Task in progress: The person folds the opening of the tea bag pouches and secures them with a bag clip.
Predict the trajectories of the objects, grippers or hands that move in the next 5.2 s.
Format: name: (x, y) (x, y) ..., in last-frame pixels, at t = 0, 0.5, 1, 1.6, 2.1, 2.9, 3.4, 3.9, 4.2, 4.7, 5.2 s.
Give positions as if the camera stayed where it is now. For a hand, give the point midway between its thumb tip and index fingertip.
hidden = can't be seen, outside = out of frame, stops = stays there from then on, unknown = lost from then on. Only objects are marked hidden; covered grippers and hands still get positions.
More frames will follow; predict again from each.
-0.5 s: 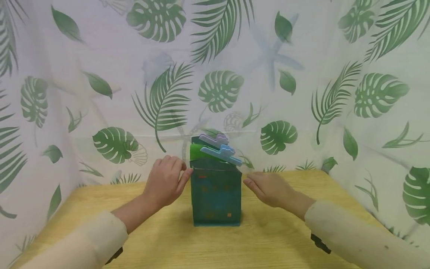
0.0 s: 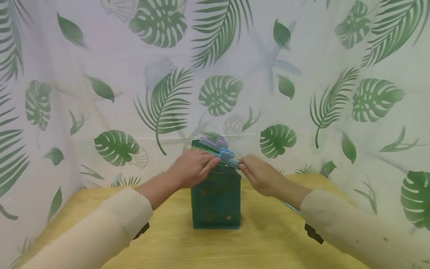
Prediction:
long light blue bag clip: (297, 207) (297, 207) (297, 207) (297, 207) (297, 207) (294, 206) (277, 191) (258, 179) (255, 181) (247, 183) (236, 180)
left hand: (223, 161) (224, 164) (224, 167) stops
right hand: (244, 166) (240, 171) (238, 177) (241, 178) (274, 181) (291, 194) (273, 178) (264, 172) (262, 174) (255, 175) (244, 172)

